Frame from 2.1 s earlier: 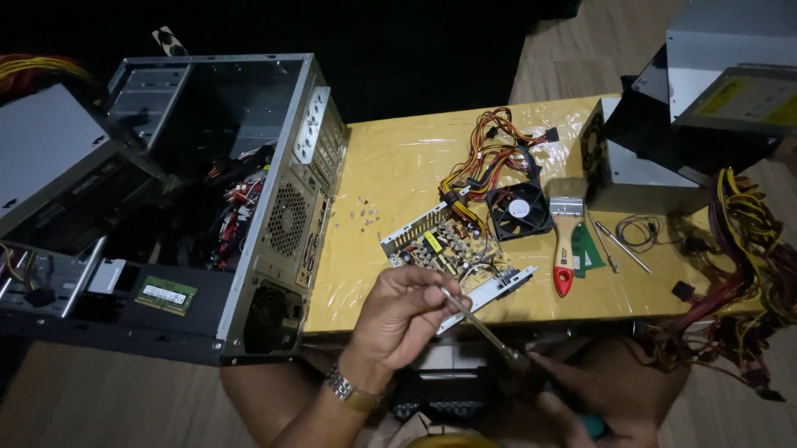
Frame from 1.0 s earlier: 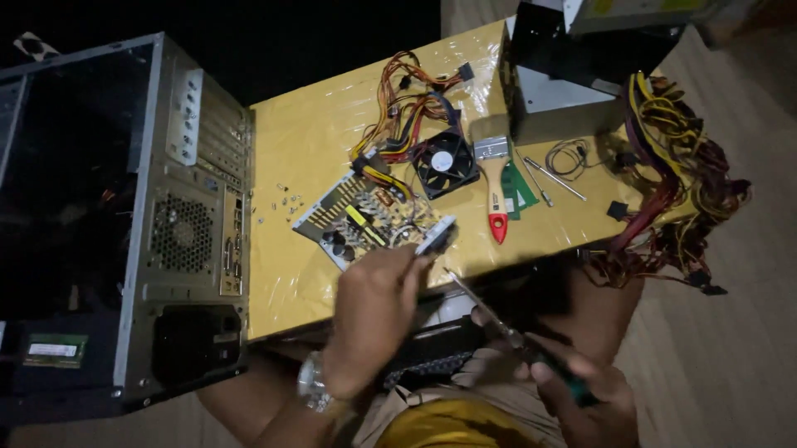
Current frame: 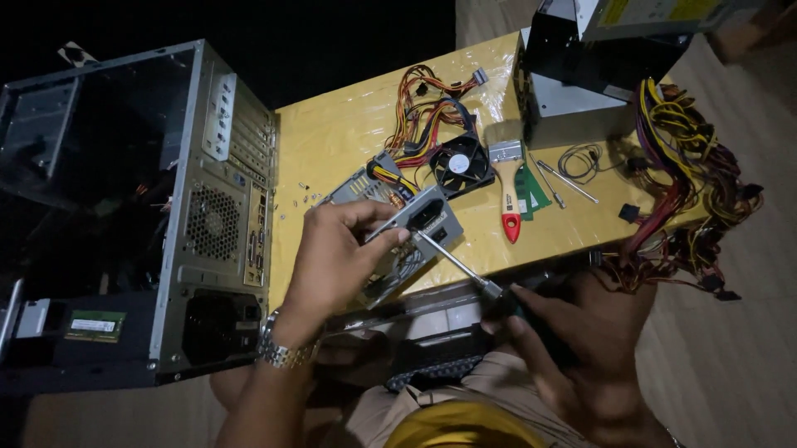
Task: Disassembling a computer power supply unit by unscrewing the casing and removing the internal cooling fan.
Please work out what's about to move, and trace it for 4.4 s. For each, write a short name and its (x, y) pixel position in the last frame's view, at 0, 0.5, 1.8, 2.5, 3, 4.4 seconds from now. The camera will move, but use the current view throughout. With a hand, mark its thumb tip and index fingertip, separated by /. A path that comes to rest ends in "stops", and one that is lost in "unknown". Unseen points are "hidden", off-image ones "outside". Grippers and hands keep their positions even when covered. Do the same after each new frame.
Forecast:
green-handled screwdriver: (501, 296) (524, 320) (540, 315) (502, 269) (480, 243) (478, 241)
open power supply chassis with circuit board and wires: (389, 228) (386, 227) (381, 234) (349, 206) (339, 202) (348, 202)
left hand: (408, 235)/(403, 209) (433, 260)/(440, 248) (425, 285)/(442, 244) (363, 223)/(369, 168) (359, 216)/(369, 166) (384, 218)/(392, 182)
right hand: (513, 326)/(506, 294) (536, 350)/(541, 325) (554, 339)/(558, 318) (507, 302)/(514, 261) (502, 279)/(494, 237) (495, 280)/(494, 234)

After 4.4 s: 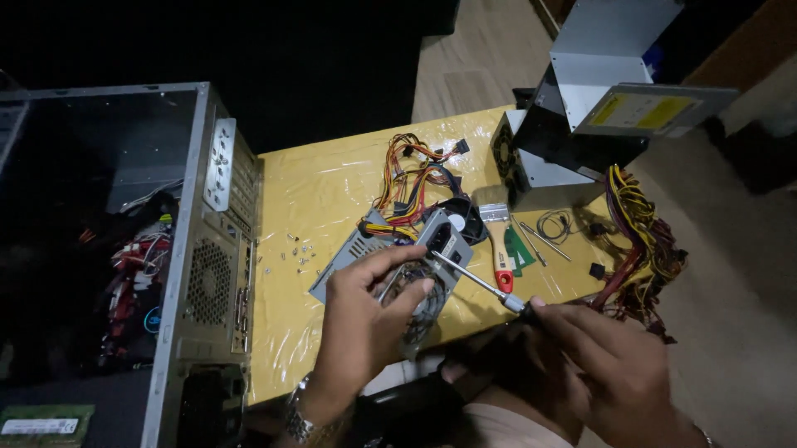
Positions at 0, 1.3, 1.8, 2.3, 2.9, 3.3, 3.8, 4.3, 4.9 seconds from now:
green-handled screwdriver: (522, 309) (520, 310) (550, 305) (549, 307) (555, 307) (556, 305) (561, 306) (569, 314) (576, 327)
open power supply chassis with circuit board and wires: (389, 268) (415, 275) (418, 274) (415, 275) (410, 272) (410, 271) (415, 269) (413, 272) (415, 276)
left hand: (425, 284)/(427, 246) (431, 269)/(422, 272) (436, 267)/(424, 275) (441, 272)/(429, 281) (449, 278)/(438, 283) (451, 277)/(440, 283) (457, 281)/(443, 284) (454, 287)/(439, 291) (459, 295)/(448, 302)
right hand: (540, 346)/(543, 303) (527, 350)/(532, 296) (547, 353)/(559, 302) (563, 344)/(559, 300) (572, 346)/(566, 300) (582, 348)/(568, 300) (596, 356)/(574, 300) (600, 370)/(581, 306) (607, 385)/(584, 325)

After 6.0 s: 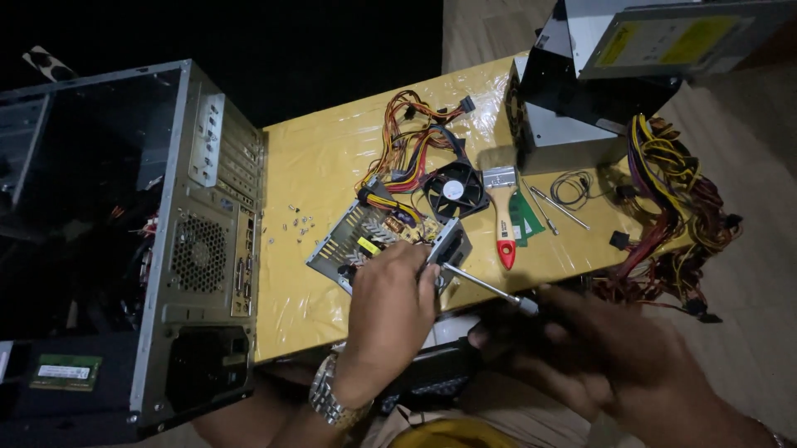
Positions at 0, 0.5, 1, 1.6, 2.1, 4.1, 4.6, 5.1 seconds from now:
green-handled screwdriver: (537, 310) (541, 304) (539, 315) (540, 318) (542, 319) (548, 312) (551, 317) (537, 319)
left hand: (432, 268)/(433, 256) (434, 269)/(435, 260) (438, 271)/(440, 267) (435, 278)/(440, 262) (438, 278)/(446, 267) unknown
right hand: (559, 374)/(548, 305) (549, 343)/(550, 301) (552, 346)/(549, 304) (552, 346)/(548, 309) (557, 344)/(551, 305) (561, 307)/(538, 305) (554, 334)/(554, 319) (543, 327)/(532, 310)

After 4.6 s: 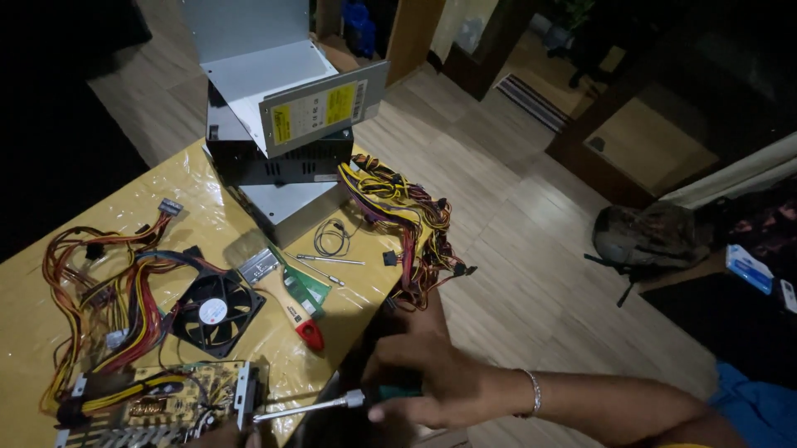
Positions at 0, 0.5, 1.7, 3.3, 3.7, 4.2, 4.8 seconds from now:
green-handled screwdriver: (364, 397) (357, 400) (369, 382) (419, 296) (383, 298) (332, 281) (298, 277)
open power supply chassis with circuit board and wires: hidden (158, 414) outside outside outside outside outside
right hand: (373, 416)/(368, 392) (363, 409)/(350, 391) (375, 397)/(363, 384) (389, 340)/(380, 323) (377, 333)/(375, 310) (338, 310)/(327, 289) (303, 313)/(289, 292)

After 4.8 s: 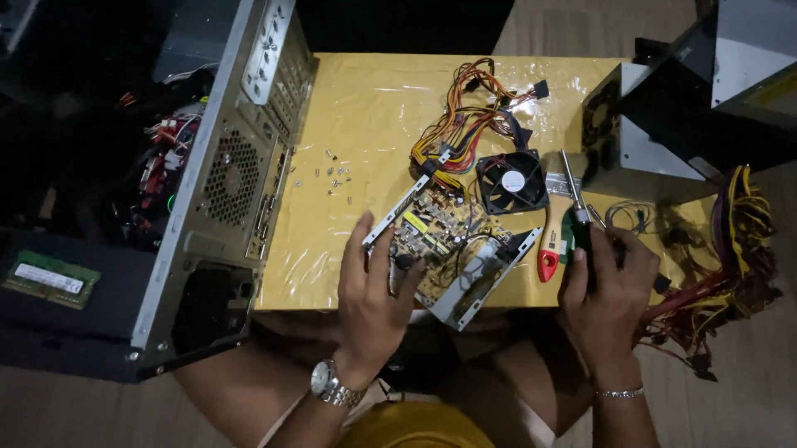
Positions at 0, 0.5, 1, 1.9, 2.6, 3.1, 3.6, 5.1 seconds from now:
open power supply chassis with circuit board and wires: (448, 249) (413, 257) (418, 255) (431, 251) (421, 258) (423, 256) (421, 261) (407, 271)
black cooling fan: (512, 183) (512, 183) (512, 183) (512, 183) (512, 183) (512, 183) (512, 183) (437, 273)
left hand: (421, 262)/(394, 228) (383, 254)/(375, 212) (385, 244)/(367, 216) (382, 244)/(373, 201) (372, 258)/(358, 206) (370, 255)/(363, 207) (378, 256)/(370, 208) (415, 294)/(396, 224)
right hand: (585, 250)/(592, 226) (534, 283)/(527, 255) (471, 252)/(469, 240) (466, 247)/(480, 245) (466, 260)/(470, 234) (468, 252)/(470, 237) (518, 232)/(519, 229) (476, 250)/(461, 249)

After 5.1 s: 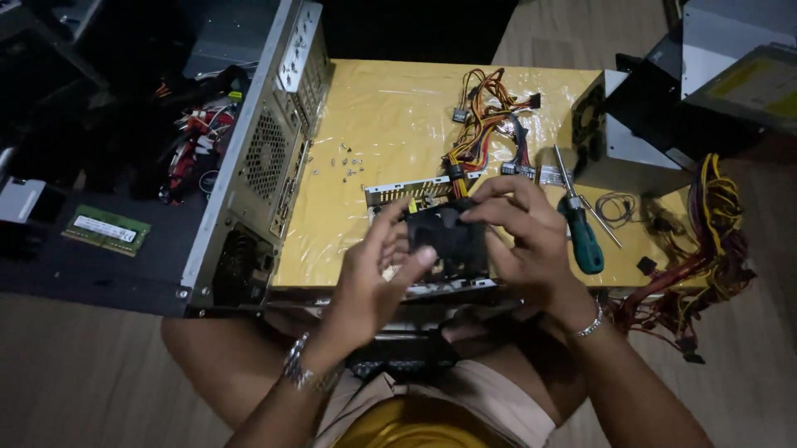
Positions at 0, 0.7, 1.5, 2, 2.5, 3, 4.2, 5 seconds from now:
open power supply chassis with circuit board and wires: (426, 230) (426, 230) (426, 230) (430, 231) (445, 218) (447, 214) (434, 232) (418, 226)
black cooling fan: (447, 243) (412, 240) (424, 273) (425, 272) (428, 234) (431, 237) (457, 283) (457, 292)
left hand: (430, 251)/(410, 199) (402, 271)/(379, 225) (404, 282)/(411, 262) (415, 295)/(419, 258) (414, 215)/(418, 194) (421, 220)/(418, 189) (438, 300)/(439, 274) (424, 295)/(427, 272)
right hand: (483, 216)/(470, 214) (441, 286)/(416, 221) (457, 281)/(436, 258) (469, 285)/(458, 257) (483, 192)/(480, 176) (483, 193)/(485, 175) (502, 267)/(496, 261) (494, 273)/(497, 278)

